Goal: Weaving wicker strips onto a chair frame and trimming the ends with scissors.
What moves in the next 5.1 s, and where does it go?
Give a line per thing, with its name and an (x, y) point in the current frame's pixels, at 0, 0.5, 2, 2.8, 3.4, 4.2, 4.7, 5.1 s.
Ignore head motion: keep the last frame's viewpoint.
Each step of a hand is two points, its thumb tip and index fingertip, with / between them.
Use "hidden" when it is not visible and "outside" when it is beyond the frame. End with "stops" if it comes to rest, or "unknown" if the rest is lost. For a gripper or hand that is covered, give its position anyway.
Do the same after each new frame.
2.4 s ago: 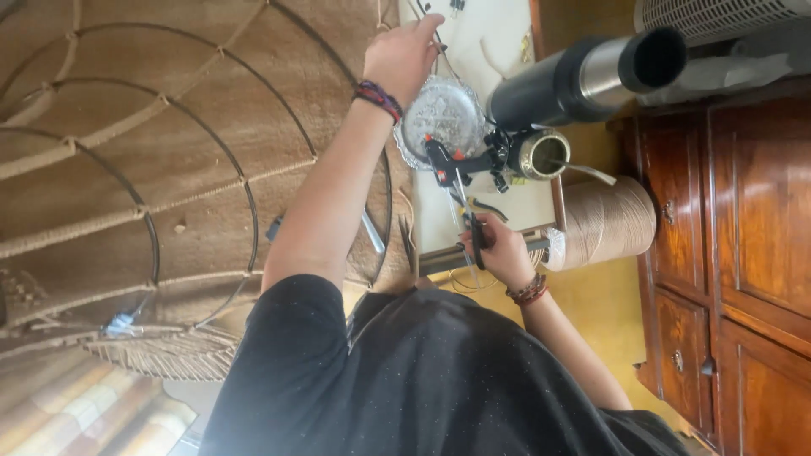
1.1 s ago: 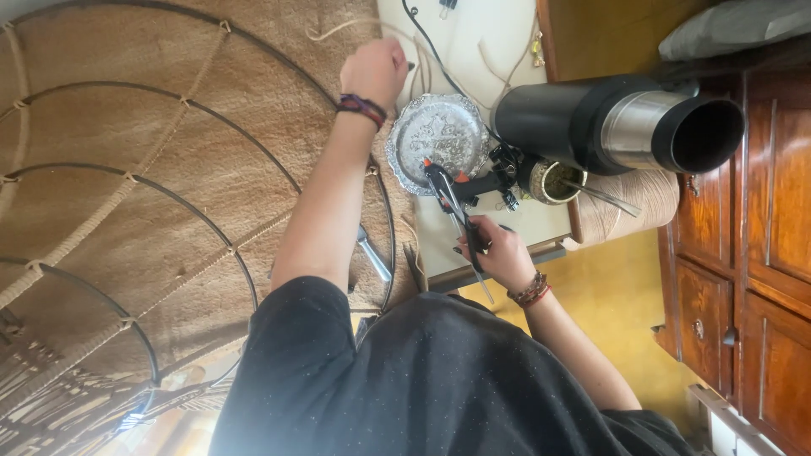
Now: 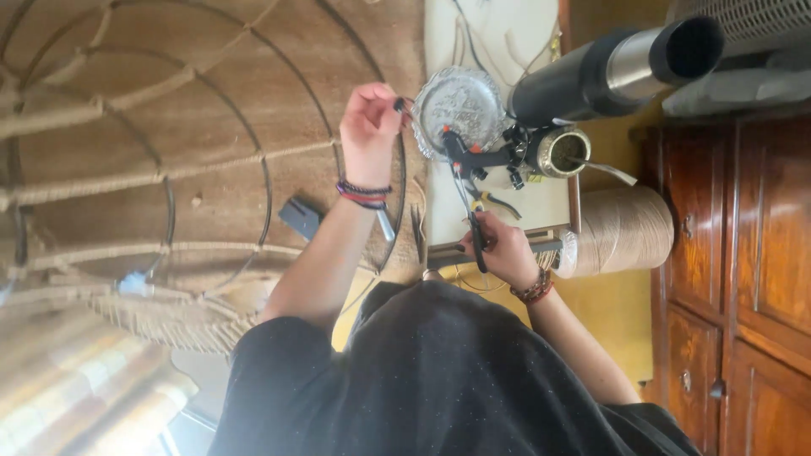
black-handled scissors: (473, 223) (456, 309) (431, 357) (467, 243) (431, 208) (410, 335) stops
short tan wicker strip: (411, 114) (427, 274) (431, 366) hidden hidden (416, 390) (415, 437) (433, 425)
left hand: (399, 104)/(388, 97) (392, 287)/(385, 281) (403, 397)/(429, 361) (423, 227)/(424, 201) (408, 257)/(398, 232) (397, 405)/(396, 412) (380, 452)/(394, 449) (404, 417)/(417, 449)
right hand: (466, 249)/(470, 222) (444, 347)/(437, 312) (436, 412)/(441, 377) (469, 268)/(470, 248) (434, 225)/(445, 217) (434, 366)/(434, 364) (433, 420)/(429, 419) (442, 418)/(446, 416)

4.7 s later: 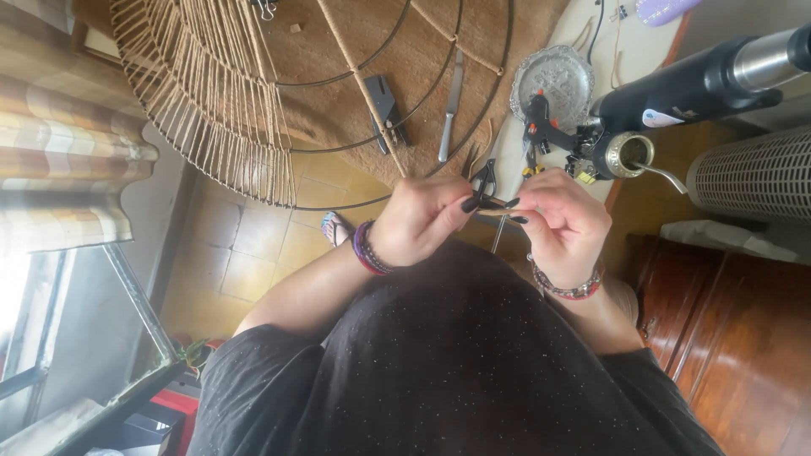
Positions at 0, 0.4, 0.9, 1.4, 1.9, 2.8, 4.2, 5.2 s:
short tan wicker strip: (495, 212) (509, 217) (511, 204) (512, 203) (516, 199) (510, 189) (503, 185) (497, 190)
left hand: (469, 194)/(458, 226) (488, 196)/(469, 247) (502, 217)/(491, 205) (493, 203)/(487, 242) (509, 200)/(504, 204) (498, 191)/(501, 201) (495, 189)/(495, 189) (488, 178)/(494, 181)
right hand: (520, 202)/(511, 207) (530, 204)/(527, 213) (537, 193)/(524, 199) (542, 179)/(525, 188) (531, 180)/(522, 189) (522, 179)/(507, 183) (512, 180)/(509, 186) (502, 188)/(502, 197)

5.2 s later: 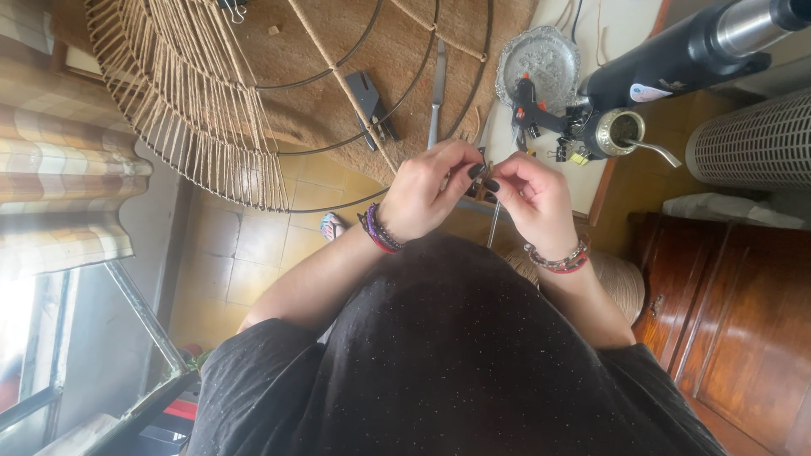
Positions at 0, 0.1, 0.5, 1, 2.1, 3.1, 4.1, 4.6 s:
short tan wicker strip: (484, 177) (484, 179) (480, 187) (485, 198) (479, 176) (485, 172) (477, 181) (475, 185)
left hand: (473, 166)/(479, 169) (475, 170)/(479, 170) (471, 177)/(476, 174) (480, 186)/(485, 181) (461, 169)/(466, 172) (482, 170)/(477, 164) (465, 189)/(475, 170) (484, 195)/(478, 207)
right hand: (489, 176)/(490, 184) (486, 176)/(489, 185) (485, 181)/(486, 188) (488, 187)/(482, 198) (492, 174)/(482, 173) (493, 170)/(490, 167) (493, 157)/(490, 176) (491, 168)/(488, 194)

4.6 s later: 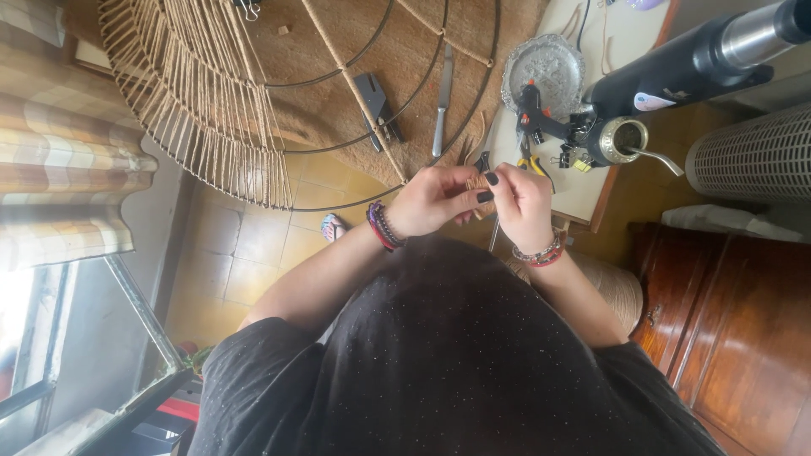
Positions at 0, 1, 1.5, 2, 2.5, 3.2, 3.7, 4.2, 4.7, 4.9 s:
short tan wicker strip: (480, 186) (462, 198) (455, 215) (463, 207) (466, 187) (467, 180) (483, 183) (475, 179) (457, 189) (461, 197)
left hand: (489, 196)/(482, 208) (473, 212)/(464, 224) (457, 225)/(425, 249) (463, 199)/(454, 214) (461, 195)/(457, 204) (480, 196)/(464, 214) (460, 193)/(454, 205) (475, 184)/(462, 200) (465, 216)/(444, 235) (442, 238)/(421, 251)
right hand: (496, 171)/(492, 197) (468, 177)/(484, 194) (450, 193)/(459, 207) (466, 175)/(471, 191) (472, 168)/(476, 162) (470, 154)/(485, 175) (485, 151)/(494, 169) (484, 142)/(493, 176) (460, 155)/(478, 191) (470, 160)/(478, 187)

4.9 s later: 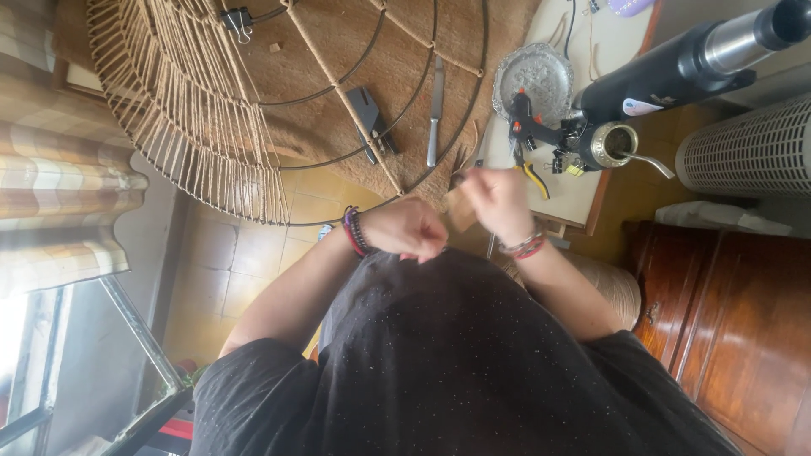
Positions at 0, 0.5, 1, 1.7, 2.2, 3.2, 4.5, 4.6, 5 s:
black-handled scissors: (479, 167) (479, 167) (479, 167) (478, 172) (487, 173) (452, 266) (452, 274) (451, 276) (458, 242)
short tan wicker strip: (460, 209) (458, 199) (452, 211) (418, 142) (381, 141) (420, 246) (423, 273) (422, 274) (429, 285)
left hand: (443, 250)/(423, 264) (470, 214)/(443, 245) (449, 201)/(431, 223) (401, 127)/(404, 136) (368, 139)/(359, 147) (424, 261)/(396, 243) (431, 285)/(404, 264) (428, 286)/(401, 266) (427, 301)/(383, 244)
right hand: (468, 172)/(476, 198) (458, 165)/(474, 197) (450, 176)/(464, 202) (470, 191)/(492, 180) (480, 193)/(500, 189) (444, 312)/(436, 272) (440, 306)/(440, 287) (437, 308)/(440, 291) (425, 294)/(433, 243)

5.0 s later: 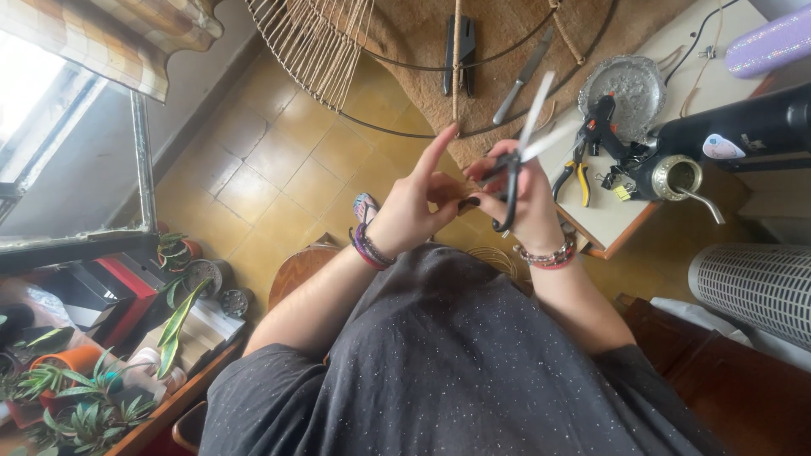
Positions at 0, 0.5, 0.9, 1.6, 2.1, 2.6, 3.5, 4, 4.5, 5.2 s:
black-handled scissors: (516, 158) (541, 160) (541, 172) (485, 193) (483, 192) (492, 195) (496, 212) (489, 210) (503, 161) (486, 113)
short tan wicker strip: (466, 190) (481, 169) (481, 165) (473, 158) (473, 155) (479, 168) (470, 207) (465, 209) (447, 174) (437, 23)
left hand: (455, 207)/(448, 123) (451, 189)/(452, 194) (468, 183)/(466, 150) (464, 175)/(461, 141) (464, 174)/(460, 141) (470, 186)/(471, 153) (458, 215)/(474, 194) (453, 213)/(470, 194) (436, 183)/(447, 159) (418, 35)/(434, 5)
right hand: (460, 196)/(488, 154) (485, 173)/(507, 166) (485, 181)/(507, 173) (458, 227)/(464, 205) (453, 220)/(459, 212) (461, 214)/(466, 205) (493, 261)/(497, 236) (491, 252)/(493, 235) (492, 197)/(502, 172) (496, 115)/(497, 103)

